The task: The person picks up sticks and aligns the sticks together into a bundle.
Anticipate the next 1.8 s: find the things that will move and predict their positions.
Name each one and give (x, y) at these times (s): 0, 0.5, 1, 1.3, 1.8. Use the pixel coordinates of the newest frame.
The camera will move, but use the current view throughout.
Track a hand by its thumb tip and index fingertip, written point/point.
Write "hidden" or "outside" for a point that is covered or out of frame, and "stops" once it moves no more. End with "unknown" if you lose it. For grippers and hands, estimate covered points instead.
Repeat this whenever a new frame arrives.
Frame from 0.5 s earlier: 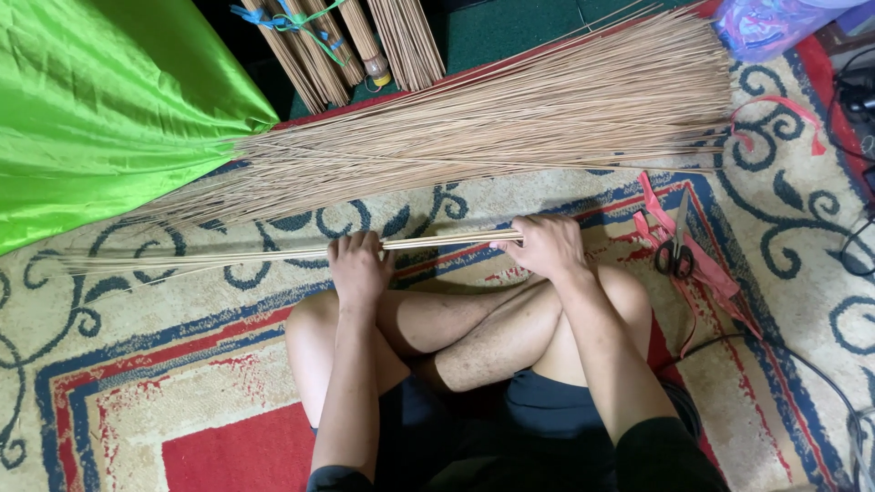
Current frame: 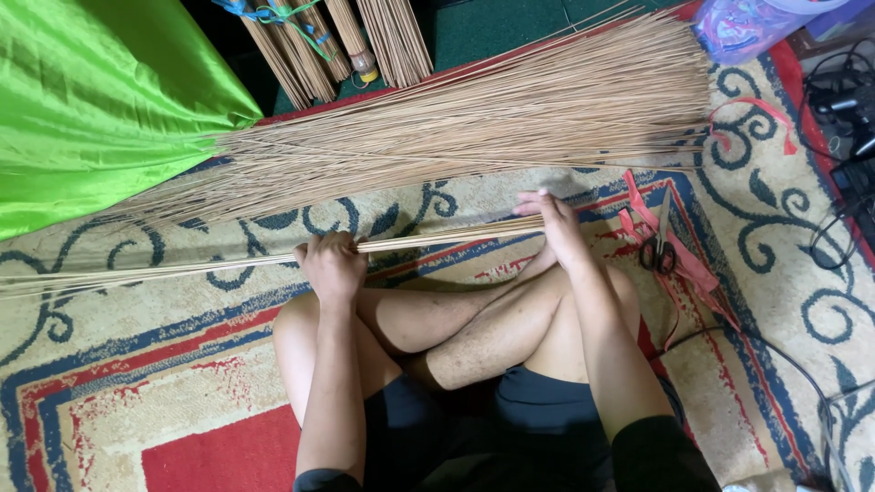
thin bundle of long sticks: (273, 260) (265, 252) (294, 269) stops
left hand: (364, 240)/(349, 252) (351, 235)/(340, 244) (372, 263)/(366, 262) stops
right hand: (544, 188)/(519, 195) (477, 238)/(496, 243) (492, 242)/(505, 229) (493, 248)/(502, 238) (499, 238)/(507, 232)

